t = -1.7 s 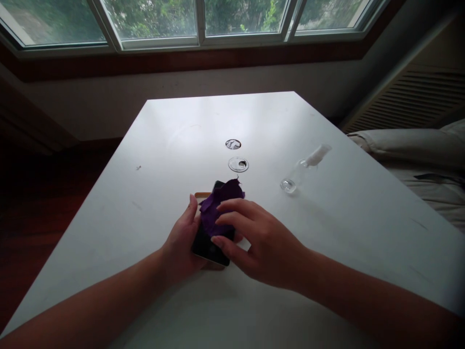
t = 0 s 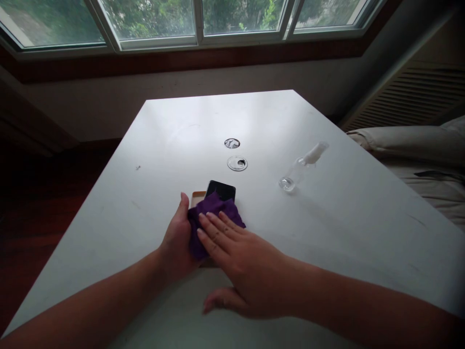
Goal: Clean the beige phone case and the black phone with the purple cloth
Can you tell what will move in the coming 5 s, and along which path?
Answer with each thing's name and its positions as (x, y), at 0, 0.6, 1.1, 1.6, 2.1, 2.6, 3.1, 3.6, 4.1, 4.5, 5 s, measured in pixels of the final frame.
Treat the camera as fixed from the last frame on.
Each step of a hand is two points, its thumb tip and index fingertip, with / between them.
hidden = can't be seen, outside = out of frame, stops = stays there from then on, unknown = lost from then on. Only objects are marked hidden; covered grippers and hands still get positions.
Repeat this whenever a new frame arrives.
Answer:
black phone: (214, 221) (212, 223) (212, 220) (212, 221) (213, 220) (212, 221) (213, 240) (218, 266) (210, 237) (210, 236) (204, 235)
purple cloth: (214, 219) (217, 198) (214, 200) (215, 204) (212, 218) (209, 220) (215, 219) (225, 238) (216, 214) (213, 201) (207, 212)
beige phone case: (198, 202) (198, 202) (198, 202) (198, 202) (198, 202) (198, 202) (180, 215) (194, 229) (187, 200) (185, 202) (183, 197)
left hand: (191, 195)/(228, 206) (188, 193)/(225, 200) (190, 193)/(225, 203) (191, 194)/(226, 204) (192, 195)/(225, 206) (192, 195)/(226, 210) (192, 207)/(228, 212) (202, 234)/(229, 227) (193, 197)/(229, 211) (186, 204)/(219, 207) (185, 211)/(210, 206)
right hand: (204, 308)/(198, 228) (209, 261)/(209, 205) (207, 264)/(206, 208) (206, 271)/(204, 211) (205, 298)/(195, 225) (199, 305)/(191, 230) (189, 307)/(197, 224) (191, 323)/(201, 240) (190, 294)/(202, 223) (198, 272)/(203, 207) (197, 288)/(199, 217)

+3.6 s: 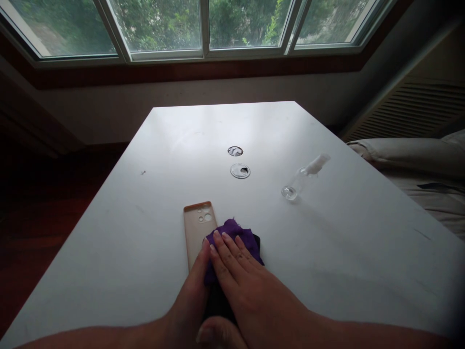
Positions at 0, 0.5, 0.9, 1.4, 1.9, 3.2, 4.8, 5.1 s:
black phone: (225, 275) (218, 246) (217, 245) (212, 243) (209, 245) (221, 242) (223, 247) (222, 246)
purple cloth: (232, 247) (224, 223) (222, 209) (215, 220) (210, 225) (219, 244) stops
beige phone case: (201, 237) (194, 207) (192, 209) (189, 204) (185, 205) stops
left hand: (210, 242)/(236, 236) (202, 205)/(235, 220) (195, 212)/(226, 215) (195, 219)/(217, 214) (191, 230)/(212, 220) (197, 213)/(236, 226) (194, 217)/(226, 220) (194, 215)/(231, 224)
right hand: (201, 334)/(209, 249) (200, 304)/(210, 232) (207, 281)/(211, 216) (206, 298)/(207, 225) (205, 310)/(204, 230) (217, 338)/(203, 247) unknown

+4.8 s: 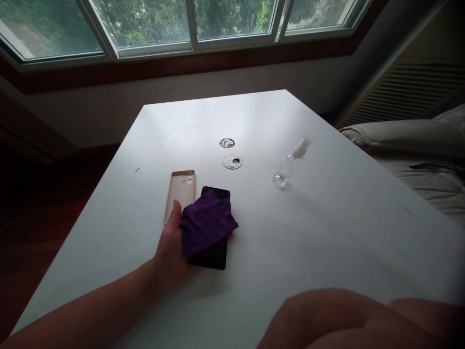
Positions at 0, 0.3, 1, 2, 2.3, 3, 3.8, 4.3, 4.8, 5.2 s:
black phone: (211, 228) (209, 227) (203, 226) (178, 228) (178, 269) (170, 266) (186, 267) (181, 248) (165, 211) (187, 202)
purple cloth: (208, 222) (207, 221) (207, 218) (203, 216) (216, 199) (208, 233) (209, 223) (206, 244) (232, 208) (233, 208)
left hand: (182, 202)/(215, 204) (182, 200)/(218, 207) (177, 201)/(217, 209) (150, 202)/(194, 208) (147, 211)/(200, 212) (165, 215)/(213, 243) (167, 214)/(219, 218) (173, 204)/(217, 222) (191, 199)/(166, 177) (210, 196)/(176, 177)

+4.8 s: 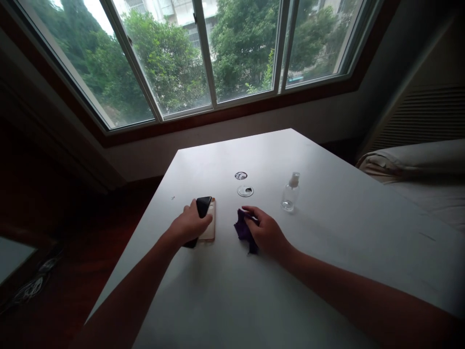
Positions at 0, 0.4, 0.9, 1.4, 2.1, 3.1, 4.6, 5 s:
black phone: (198, 221) (207, 217) (209, 219) (228, 254) (214, 234) (211, 234) (215, 232) (215, 232)
purple cloth: (246, 230) (246, 230) (255, 229) (272, 234) (272, 234) (272, 234) (258, 224) (255, 226)
beige phone case: (207, 221) (209, 218) (211, 217) (231, 251) (217, 234) (212, 236) (213, 241) (213, 241)
left hand: (213, 213)/(198, 201) (225, 213)/(203, 202) (220, 223)/(210, 208) (241, 254)/(223, 217) (205, 244)/(210, 240) (204, 258)/(195, 233) (247, 221)/(247, 220) (247, 223)/(249, 220)
right hand: (246, 216)/(241, 208) (256, 222)/(250, 210) (254, 231)/(253, 217) (236, 231)/(232, 230) (211, 264)/(211, 258) (209, 253)/(218, 237) (269, 230)/(267, 227) (259, 233)/(260, 231)

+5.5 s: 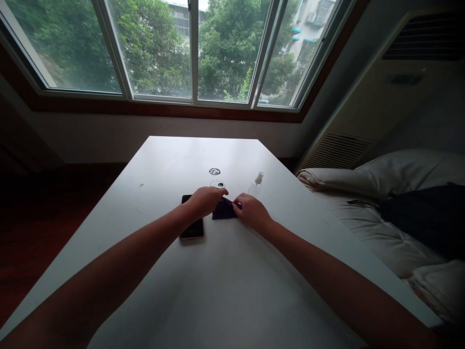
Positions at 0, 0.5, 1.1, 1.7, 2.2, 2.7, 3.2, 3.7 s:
black phone: (192, 217) (192, 217) (192, 217) (192, 207) stops
beige phone case: (192, 220) hidden hidden (193, 208) stops
left hand: (221, 197)/(228, 194) (222, 211)/(220, 211) (222, 203)/(225, 198) (200, 224)/(200, 207) (195, 249)/(199, 224) (193, 258)/(200, 233) (192, 262)/(198, 236) (192, 262)/(198, 236)
right hand: (234, 204)/(235, 205) (236, 210)/(233, 205) (232, 204)/(226, 187) (225, 210)/(222, 198) (201, 255)/(194, 228) (196, 260)/(192, 234) (195, 264)/(190, 237) unknown

